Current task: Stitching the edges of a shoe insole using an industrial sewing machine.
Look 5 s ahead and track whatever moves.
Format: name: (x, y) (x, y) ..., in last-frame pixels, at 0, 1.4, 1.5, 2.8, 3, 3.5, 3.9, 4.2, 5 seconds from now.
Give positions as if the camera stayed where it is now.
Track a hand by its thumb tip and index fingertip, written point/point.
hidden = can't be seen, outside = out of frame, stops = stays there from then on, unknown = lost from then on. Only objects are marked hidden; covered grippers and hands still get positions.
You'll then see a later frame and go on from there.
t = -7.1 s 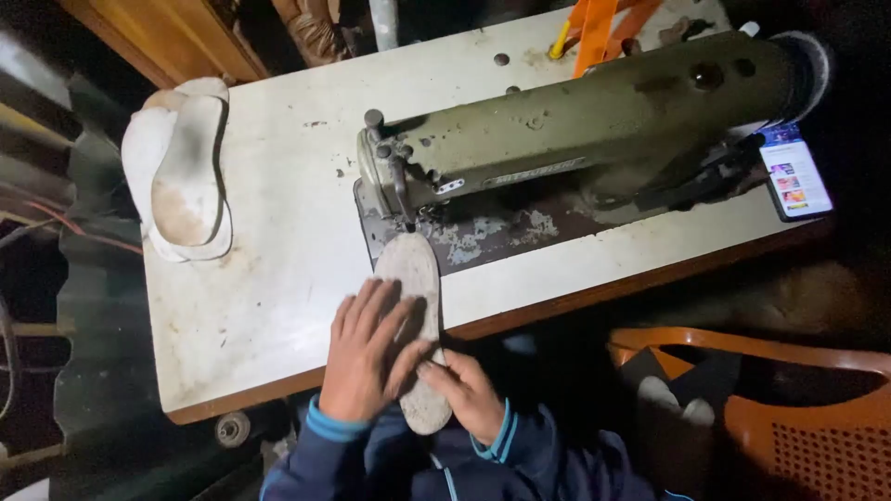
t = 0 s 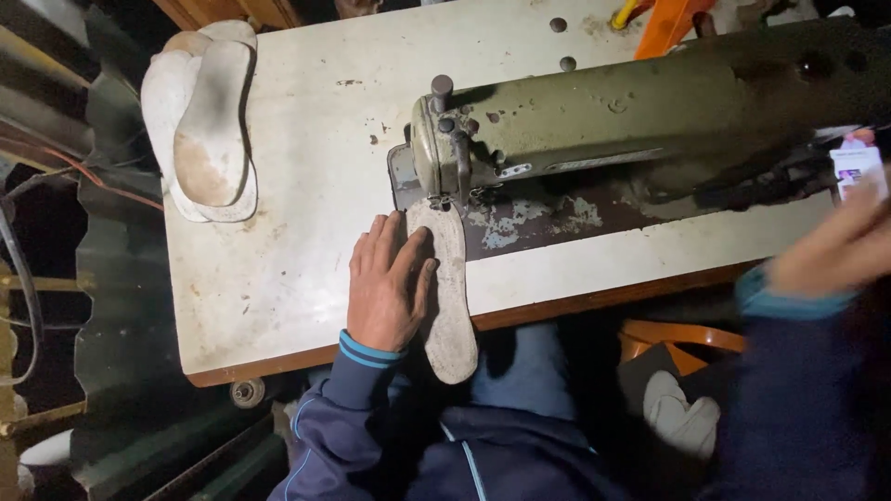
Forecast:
off-white stitched shoe insole: (440, 288) (437, 268) (437, 266) (433, 240) (435, 235) (435, 228) (435, 226) (434, 223) (429, 212)
right hand: (828, 203)/(862, 159) (477, 318)/(446, 265) (480, 324)/(447, 275) (439, 323)/(442, 255) (440, 331)/(447, 271) (437, 320)/(448, 265) (444, 308)/(457, 261) (450, 300)/(457, 257) (448, 287)/(455, 250)

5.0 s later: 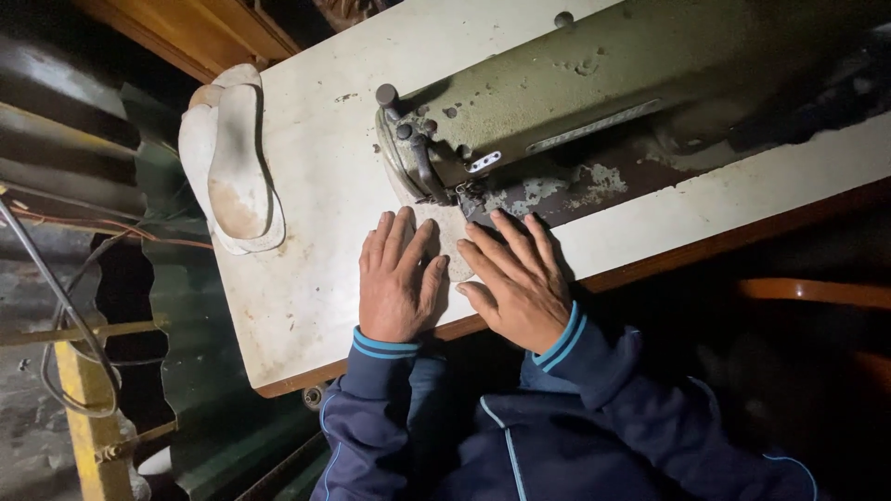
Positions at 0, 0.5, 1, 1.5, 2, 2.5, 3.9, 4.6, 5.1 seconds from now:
off-white stitched shoe insole: (430, 212) (425, 210) (425, 201) (422, 163) (423, 151) (416, 144) (374, 200) (386, 247) (420, 269)
left hand: (445, 261)/(430, 225) (457, 270)/(430, 223) (449, 261)/(424, 219) (419, 211)/(412, 179) (419, 187)/(410, 152) (420, 172)/(403, 131) (386, 254)/(358, 220) (414, 314)/(384, 282) (449, 341)/(424, 311)
right hand: (458, 283)/(460, 245) (462, 273)/(468, 240) (457, 267)/(465, 230) (463, 256)/(468, 221) stops

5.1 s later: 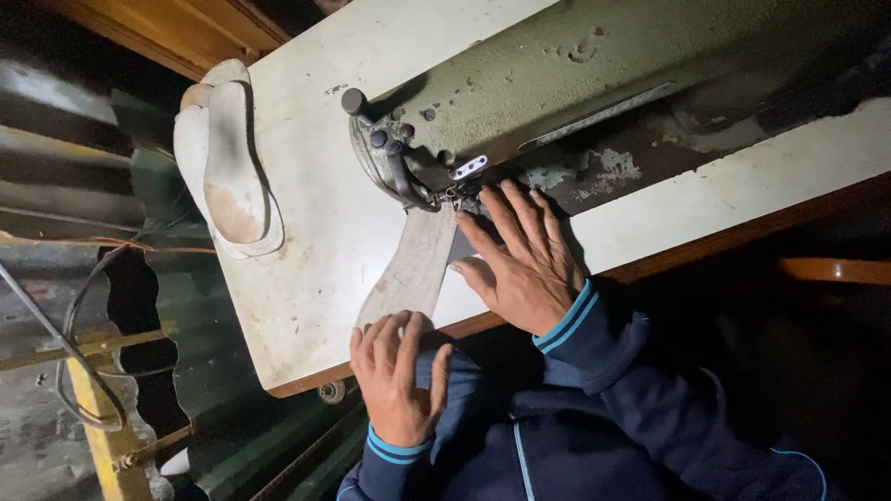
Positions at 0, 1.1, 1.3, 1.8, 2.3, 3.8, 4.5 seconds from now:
off-white stitched shoe insole: (415, 271) (444, 265) (444, 262) (445, 257) (445, 254) (443, 240) (439, 231)
left hand: (448, 345)/(420, 315) (469, 374)/(454, 331) (463, 369)/(455, 332) (461, 360)/(454, 326) (473, 350)/(462, 320) (463, 328)/(458, 303) (462, 317)/(456, 291)
right hand: (456, 263)/(459, 216) (480, 250)/(461, 221) stops

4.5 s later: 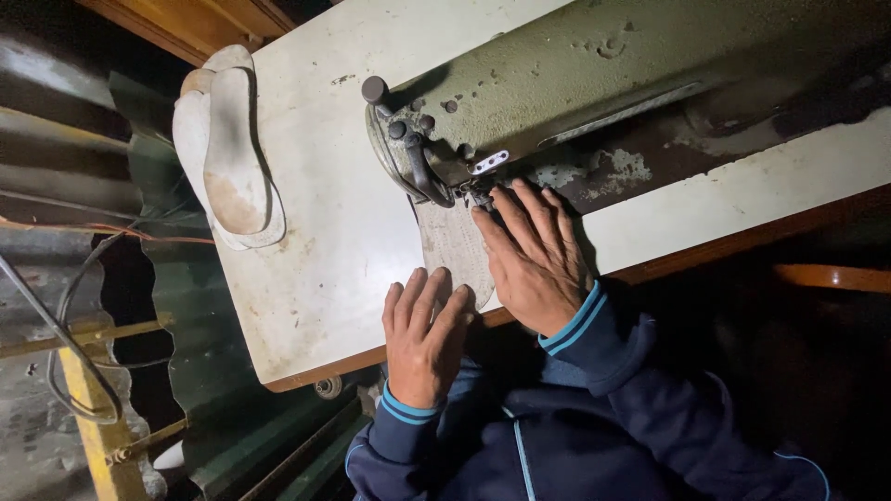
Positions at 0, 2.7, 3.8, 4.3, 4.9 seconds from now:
off-white stitched shoe insole: (448, 227) hidden (418, 169) (415, 161) (403, 160)
left hand: (469, 315)/(464, 288) (523, 257)/(521, 238) (445, 238)/(423, 191) (446, 240)/(424, 181) (439, 230)/(411, 184)
right hand: (493, 242)/(476, 212) (483, 257)/(493, 199) (480, 244)/(485, 204) stops

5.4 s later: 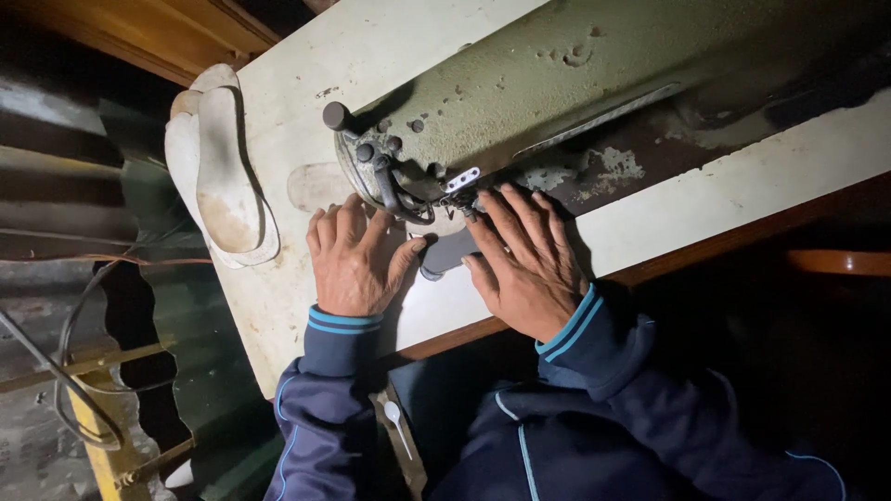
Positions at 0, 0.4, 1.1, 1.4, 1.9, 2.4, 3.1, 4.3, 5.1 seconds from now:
off-white stitched shoe insole: (373, 199) (378, 242) (460, 285) (465, 281) (465, 276) (461, 266) (457, 257) (454, 249) (456, 239)
left hand: (423, 244)/(392, 209) (424, 266)/(398, 229) (501, 348)/(474, 310) (520, 362)/(487, 315) (523, 360)/(493, 312) (514, 352)/(492, 310) (500, 340)/(484, 306) (494, 326)/(471, 290) (493, 318)/(461, 274)
right hand: (467, 256)/(467, 217) (465, 259)/(468, 216) (482, 253)/(476, 225) (490, 251)/(482, 221) (489, 250)/(482, 220) (487, 250)/(480, 220) (484, 254)/(479, 221) stops

